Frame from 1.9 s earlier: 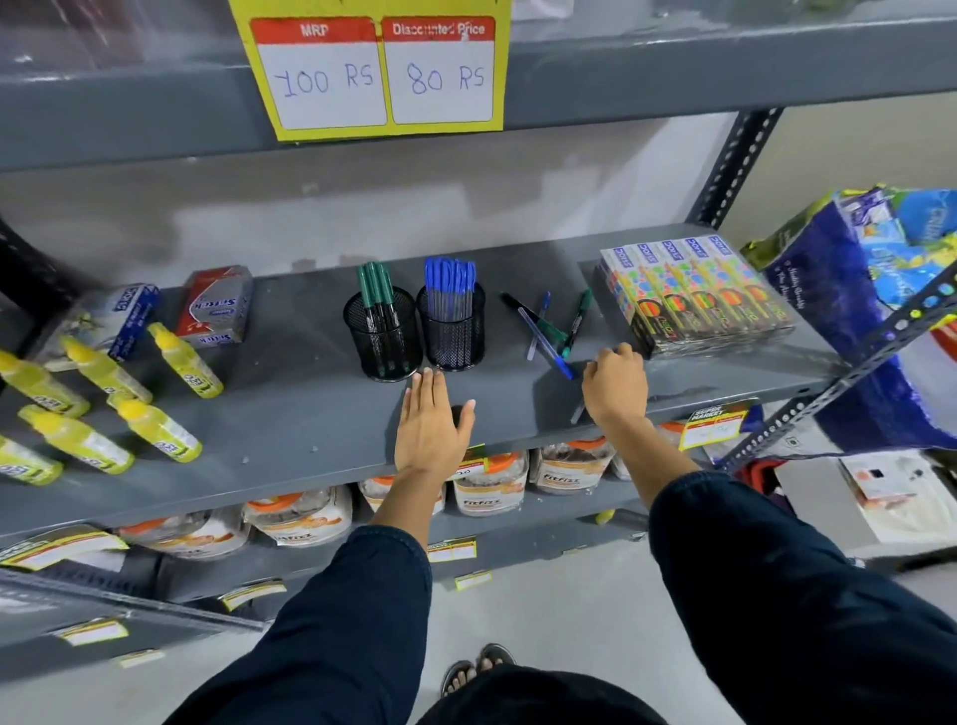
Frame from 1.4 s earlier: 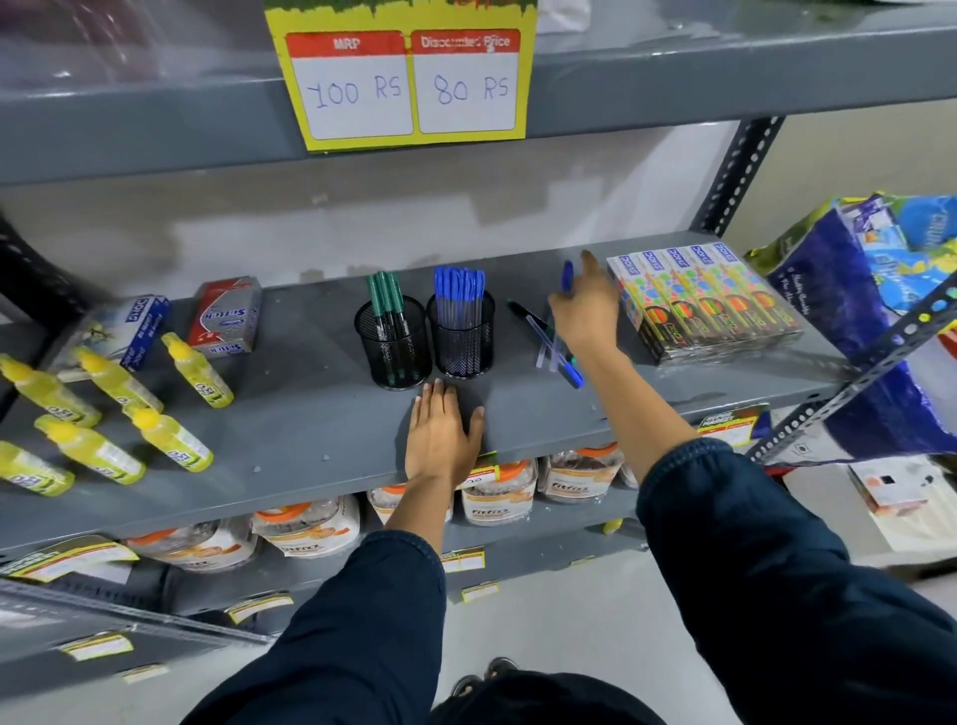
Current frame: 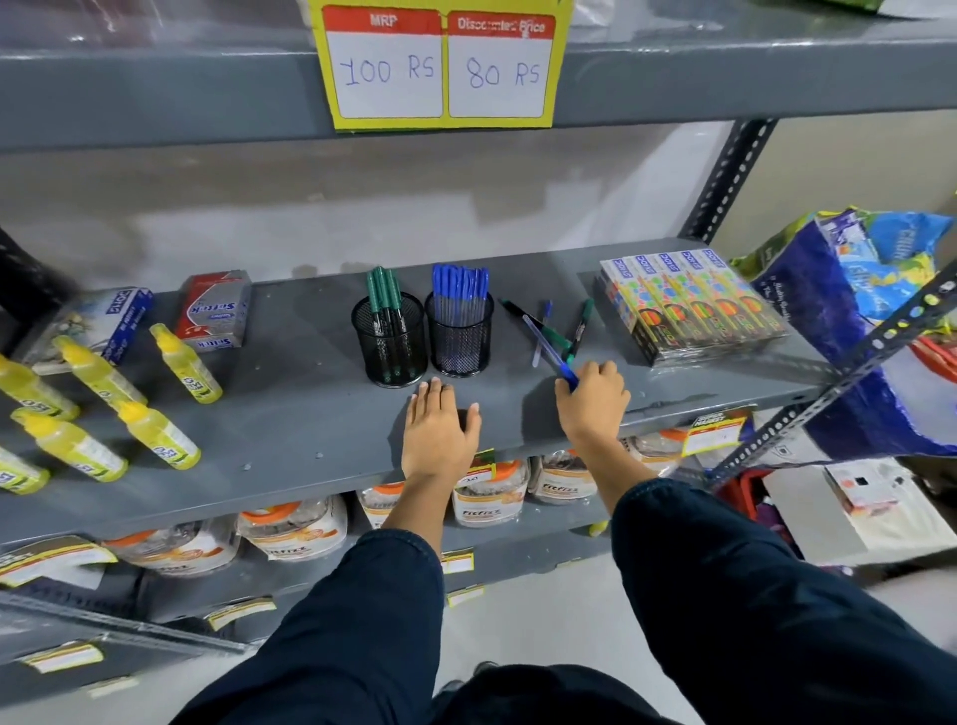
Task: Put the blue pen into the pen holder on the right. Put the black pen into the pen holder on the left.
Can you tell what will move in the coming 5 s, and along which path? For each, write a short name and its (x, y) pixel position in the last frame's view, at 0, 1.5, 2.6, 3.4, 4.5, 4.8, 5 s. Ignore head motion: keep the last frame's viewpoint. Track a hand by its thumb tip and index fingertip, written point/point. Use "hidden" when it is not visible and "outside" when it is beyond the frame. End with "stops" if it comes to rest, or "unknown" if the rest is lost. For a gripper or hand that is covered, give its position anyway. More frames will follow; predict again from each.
blue ballpoint pen: (550, 351) (476, 291) hidden hidden hidden hidden hidden
black pen with dark green cap: (537, 324) hidden (527, 318) (492, 241) hidden hidden hidden
green pen: (579, 329) (579, 329) (579, 329) (579, 329) (579, 329) (577, 332) (567, 348)
left hand: (470, 404)/(443, 381) (470, 402)/(443, 389) (470, 402)/(444, 378) (392, 412)/(362, 393) (403, 398)/(362, 398) stops
right hand: (564, 376)/(582, 379) (495, 267)/(493, 252) (558, 335)/(570, 333) (515, 186)/(513, 163) (532, 320)/(543, 299) (552, 354)/(559, 362) (559, 355)/(565, 363)

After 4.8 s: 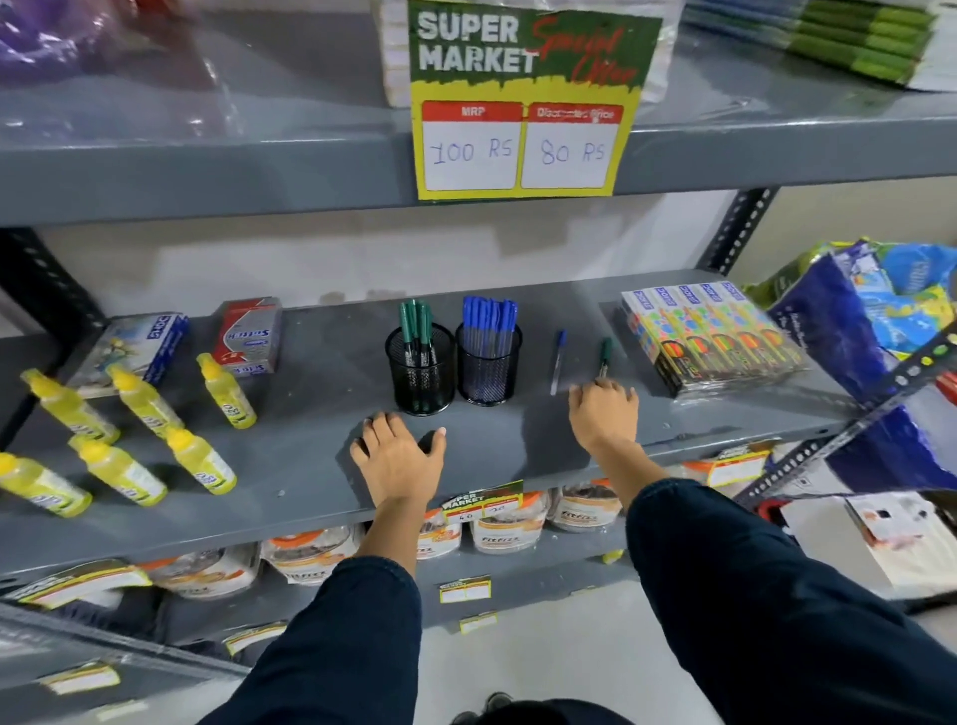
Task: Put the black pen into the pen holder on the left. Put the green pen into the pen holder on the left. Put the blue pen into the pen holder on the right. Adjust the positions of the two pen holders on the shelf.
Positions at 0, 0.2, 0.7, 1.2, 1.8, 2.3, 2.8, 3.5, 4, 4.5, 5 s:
green pen: (604, 365) (595, 381) (564, 355) (412, 305) (401, 335) hidden hidden hidden hidden hidden hidden
blue ballpoint pen: (556, 362) (556, 362) (556, 362) (556, 362) (556, 362) (554, 365) (551, 369) (553, 380) (494, 313) (496, 318) hidden
left hand: (436, 431)/(389, 421) (433, 431)/(389, 423) (431, 431)/(389, 420) (432, 433)/(388, 421) (431, 436)/(389, 420) (431, 429)/(392, 416) (430, 430)/(389, 419) (429, 430)/(389, 416) (430, 429)/(392, 416) (431, 428)/(393, 414) (447, 358)/(375, 318)
right hand: (578, 385)/(583, 393) (585, 386)/(591, 394) (560, 343)/(601, 303) (425, 310)/(417, 250) (418, 330)/(407, 295) (537, 313)/(545, 281) (541, 379)/(543, 386) (556, 358)/(583, 338) (501, 313)/(501, 271) (497, 321)/(502, 275) (463, 372)/(510, 317)

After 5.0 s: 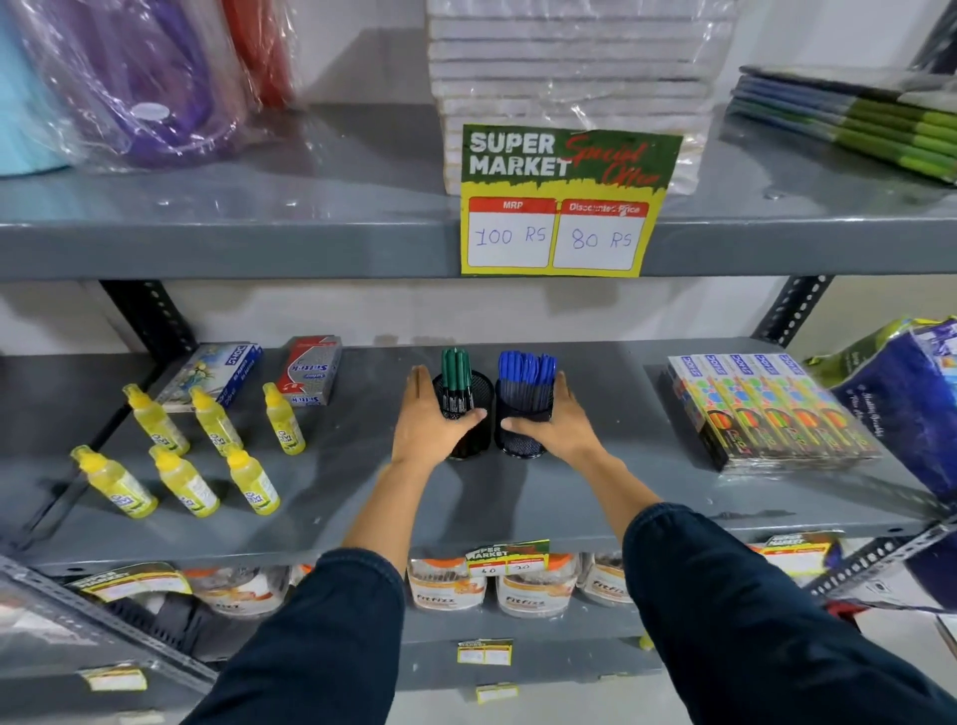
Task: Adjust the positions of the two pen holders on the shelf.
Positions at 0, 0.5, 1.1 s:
black mesh holder with green pens: (462, 417) (464, 428) (466, 482)
black mesh holder with blue pens: (525, 417) (538, 433) (549, 514)
left hand: (484, 407)/(422, 364) (483, 437)/(463, 406) (485, 497)/(453, 450)
right hand: (498, 423)/(549, 373) (516, 437)/(543, 396) (534, 496)/(560, 440)

